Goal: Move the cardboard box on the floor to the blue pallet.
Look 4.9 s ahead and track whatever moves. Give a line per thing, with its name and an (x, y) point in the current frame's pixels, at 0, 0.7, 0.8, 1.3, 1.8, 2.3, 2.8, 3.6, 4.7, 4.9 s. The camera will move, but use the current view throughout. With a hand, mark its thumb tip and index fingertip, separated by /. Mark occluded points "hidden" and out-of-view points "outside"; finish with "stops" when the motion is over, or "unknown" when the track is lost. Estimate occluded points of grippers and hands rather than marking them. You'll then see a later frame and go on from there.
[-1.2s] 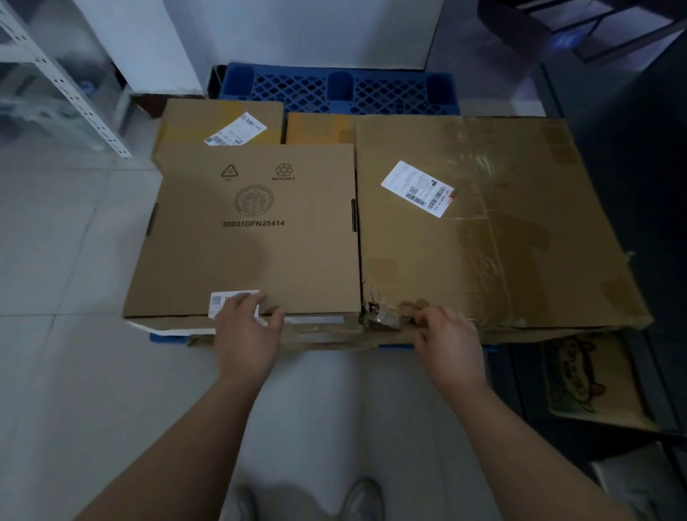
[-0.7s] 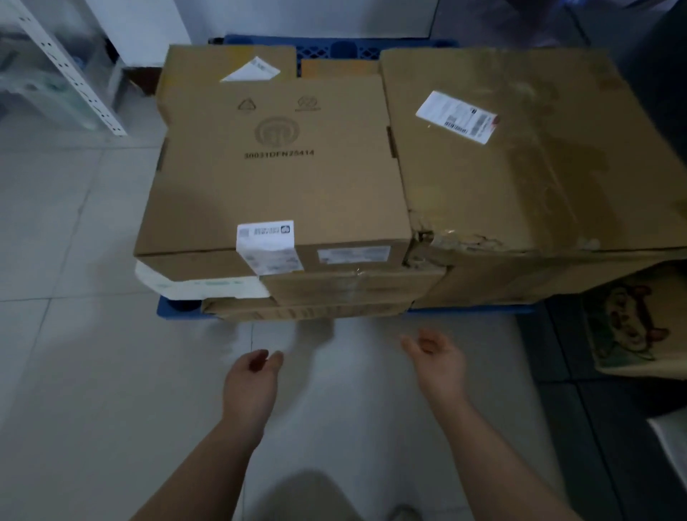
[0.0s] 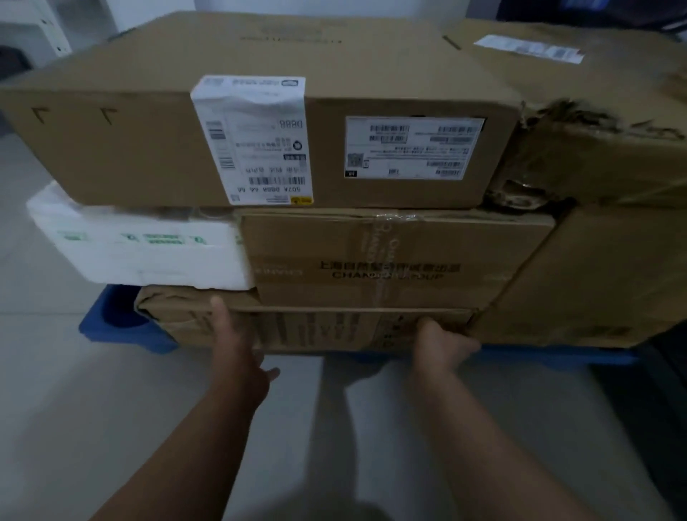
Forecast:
left hand: (221, 296)/(236, 321) (230, 295)/(242, 315) (249, 301)/(260, 318) (444, 327)/(442, 315) (506, 349)/(473, 304) (496, 345)/(473, 324) (435, 295)/(353, 284) (297, 272)/(240, 236) (51, 196)/(86, 208) (57, 196)/(81, 205)
right hand: (424, 325)/(457, 327) (417, 321)/(460, 321) (424, 322)/(462, 325) (573, 332)/(584, 324) (644, 330)/(670, 315) (679, 347)/outside outside (461, 263)/(508, 260) (291, 250)/(391, 234) (282, 248)/(380, 232)

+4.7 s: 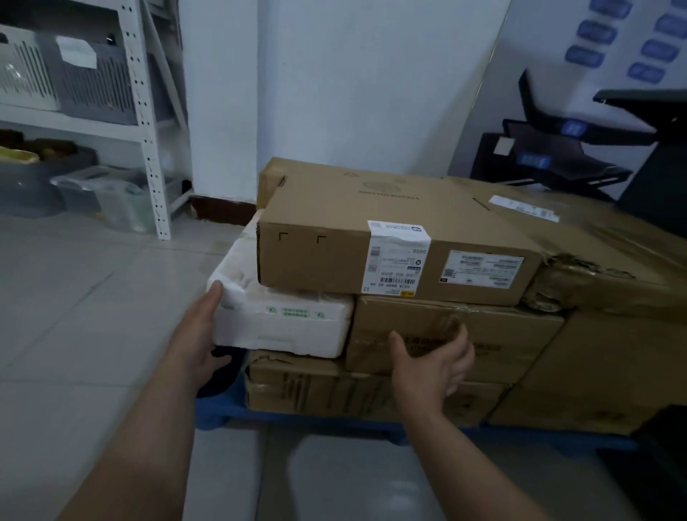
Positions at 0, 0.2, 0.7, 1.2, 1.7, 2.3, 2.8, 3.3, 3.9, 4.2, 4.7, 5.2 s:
left hand: (224, 282)/(230, 291) (225, 282)/(227, 288) (230, 282)/(232, 290) (265, 245)/(223, 240) (313, 220)/(277, 215) (442, 221)/(417, 218) (382, 214)/(354, 201) (320, 120)/(310, 136) (280, 144)/(254, 159) (284, 169)/(274, 177) (284, 177)/(270, 186) (291, 132)/(287, 142)
right hand: (391, 331)/(463, 324) (384, 330)/(455, 322) (388, 330)/(455, 323) (431, 305)/(486, 271) (471, 258)/(489, 224) (542, 227)/(548, 217) (453, 213)/(452, 214) (383, 151)/(388, 161) (348, 150)/(362, 155) (335, 163)/(358, 169) (332, 168)/(361, 168) (324, 166)/(355, 177)

